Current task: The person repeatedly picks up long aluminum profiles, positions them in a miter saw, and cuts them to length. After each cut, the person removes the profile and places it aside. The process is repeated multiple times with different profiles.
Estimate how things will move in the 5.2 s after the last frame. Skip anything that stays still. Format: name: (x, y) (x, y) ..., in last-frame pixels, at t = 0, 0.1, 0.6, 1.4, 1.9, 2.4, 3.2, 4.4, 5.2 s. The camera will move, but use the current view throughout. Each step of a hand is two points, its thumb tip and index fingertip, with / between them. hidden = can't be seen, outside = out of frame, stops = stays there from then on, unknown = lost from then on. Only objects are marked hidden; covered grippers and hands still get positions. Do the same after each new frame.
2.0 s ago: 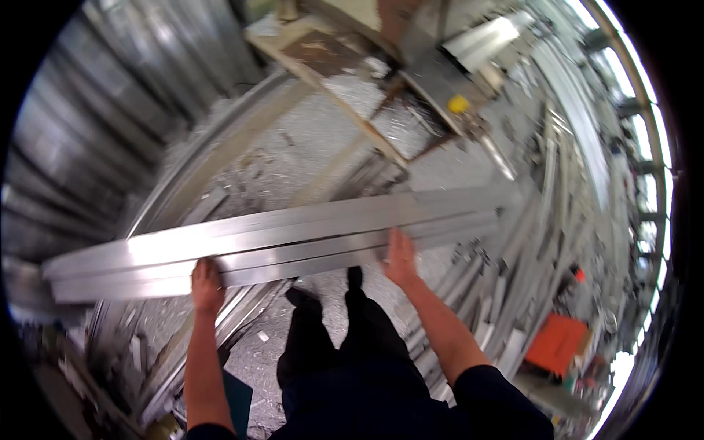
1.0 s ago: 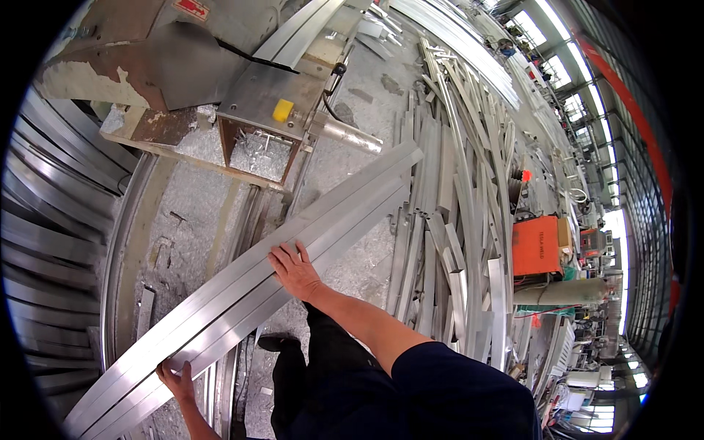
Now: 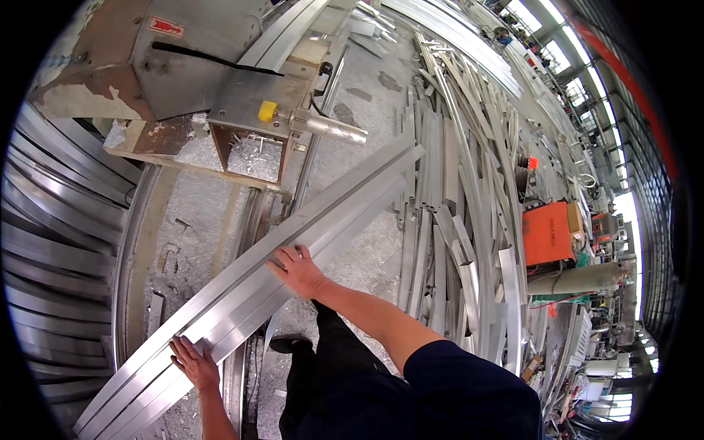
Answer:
bundle of long aluminum profiles: (244, 288) (246, 287) (245, 286) (244, 286) (242, 297) (191, 334) (191, 334) (191, 334) (171, 358)
long aluminum tube: (242, 286) (243, 285) (242, 284) (240, 286) (243, 299) (156, 411) (426, 357) (161, 365) (159, 360)
left hand: (202, 349)/(180, 336) (202, 350)/(182, 338) (179, 360)/(171, 350) (190, 347)/(177, 335) (203, 356)/(193, 352) (237, 425)/(227, 421) (382, 344)/(356, 344) (158, 381)/(153, 373) (151, 371)/(136, 369)
right hand: (285, 274)/(274, 260) (283, 270)/(274, 259) (282, 265)/(277, 260) (290, 252)/(278, 247) (324, 252)/(310, 241) (363, 304)/(347, 285) (541, 361)/(529, 305) (337, 216)/(331, 216) (296, 259)/(311, 264)

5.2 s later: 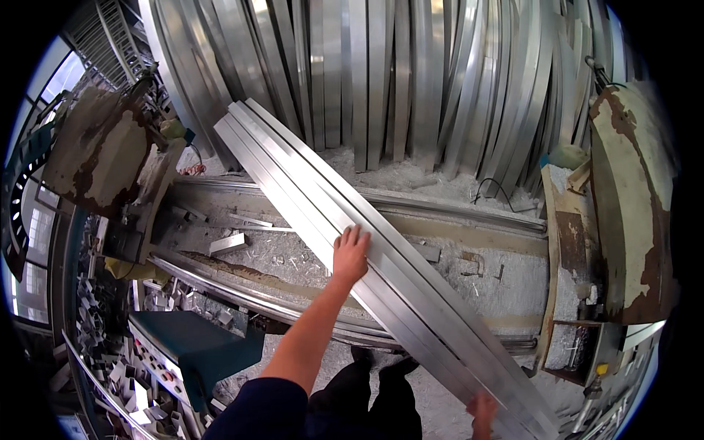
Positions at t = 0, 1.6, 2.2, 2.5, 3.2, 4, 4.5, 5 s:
bundle of long aluminum profiles: (374, 269) (371, 262) (352, 239) (360, 243) (317, 207) (312, 178) stops
long aluminum tube: (357, 288) (347, 279) (344, 254) (355, 257) (334, 222) (335, 199) (338, 196) (343, 199)
left hand: (364, 253)/(364, 235) (365, 300)/(353, 291) (386, 263)/(367, 262) (398, 267)/(379, 264) (325, 290)/(321, 282) (267, 291)/(263, 292) stops
right hand: (483, 390)/(476, 400) (485, 420)/(487, 416) (497, 398)/(511, 388) (507, 393)/(512, 384) (345, 234)/(359, 204) (327, 204)/(341, 189) stops

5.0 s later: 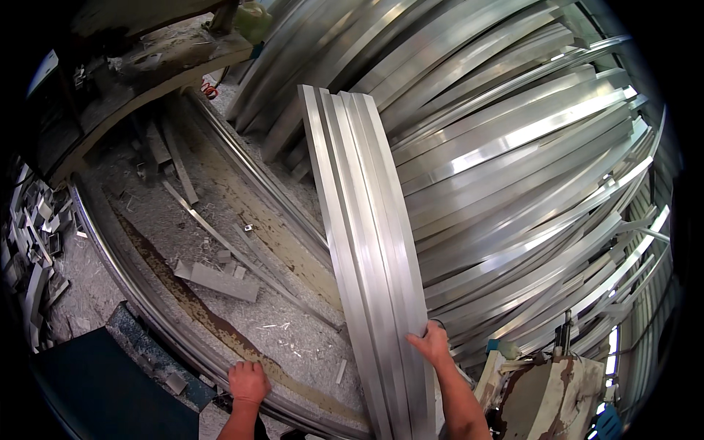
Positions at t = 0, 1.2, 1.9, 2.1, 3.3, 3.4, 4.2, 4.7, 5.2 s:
bundle of long aluminum profiles: (378, 275) outside outside outside outside stops
long aluminum tube: (348, 280) outside stops
left hand: (261, 374)/(257, 372) outside/(424, 437) (391, 415)/(409, 411) (390, 415)/(406, 412) outside outside outside stops
right hand: (409, 337)/(422, 327) outside outside outside outside outside outside outside outside

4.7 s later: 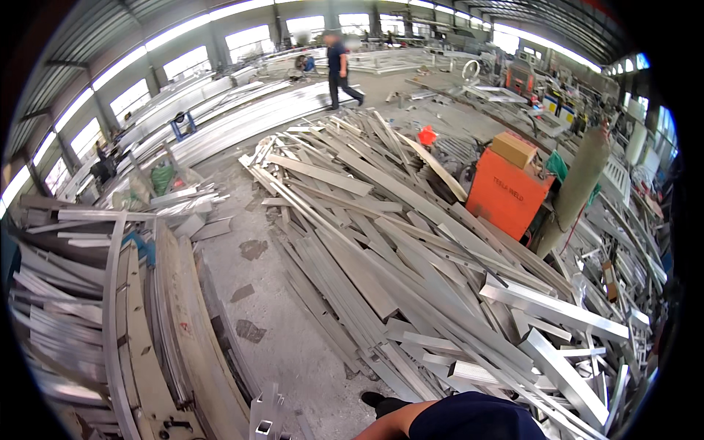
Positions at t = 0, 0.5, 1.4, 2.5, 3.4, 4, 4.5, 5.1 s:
left hand: (322, 433)/(320, 432) (325, 431)/(325, 432) outside outside outside outside outside outside
right hand: outside outside/(332, 439) (305, 422)/(305, 434) (331, 405)/(319, 404) (278, 329)/(280, 328) (278, 367)/(264, 350) outside outside

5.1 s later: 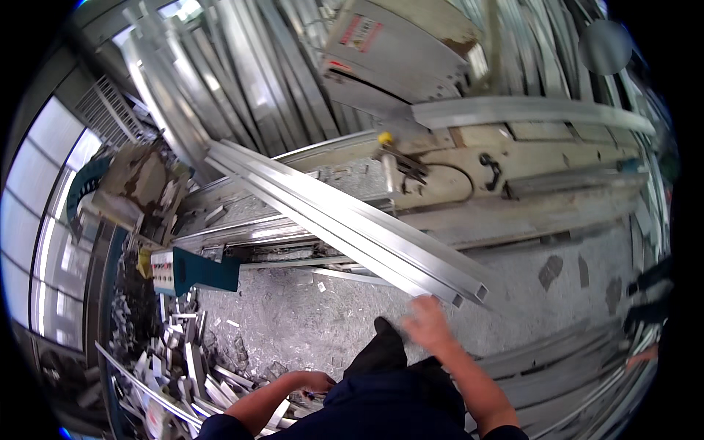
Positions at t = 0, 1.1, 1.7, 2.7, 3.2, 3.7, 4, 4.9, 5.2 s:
bundle of long aluminum profiles: (336, 218) (336, 218) (336, 218) (323, 220) (317, 219) (308, 209) (328, 222) (345, 208) (345, 208)
long aluminum tube: (324, 233) (316, 240) (320, 250) (322, 246) (313, 249) (313, 244) hidden hidden hidden
left hand: (339, 388)/(341, 387) (305, 222)/(306, 227) (318, 233)/(315, 241) (304, 187)/(295, 186) (340, 198)/(333, 194) (335, 194)/(321, 197) (321, 209)/(321, 196) (449, 133)/(445, 111) (444, 138)/(444, 111)
right hand: (405, 326)/(411, 310) (439, 358)/(446, 337) (453, 345)/(457, 322) (458, 258)/(468, 259) (447, 242)/(456, 252) (437, 252)/(446, 256) (426, 279)/(438, 254) (397, 360)/(416, 355) (405, 357)/(415, 357)

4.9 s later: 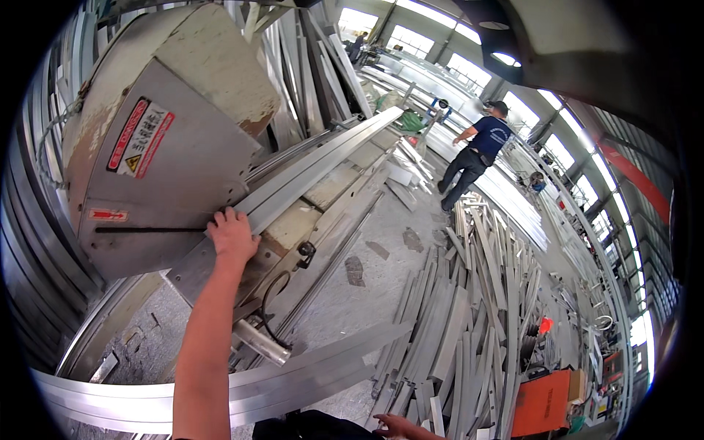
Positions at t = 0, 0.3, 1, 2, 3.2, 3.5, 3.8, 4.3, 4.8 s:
pair of shorter aluminum profile offcuts: (313, 165) (318, 168) (367, 291) outside outside outside outside outside outside
left hand: (251, 241)/(235, 216) (255, 251)/(237, 218) (353, 434)/(344, 416) outside outside outside outside outside outside
right hand: (371, 432)/(371, 416) (372, 425)/(372, 417) (357, 433)/(375, 398) unknown

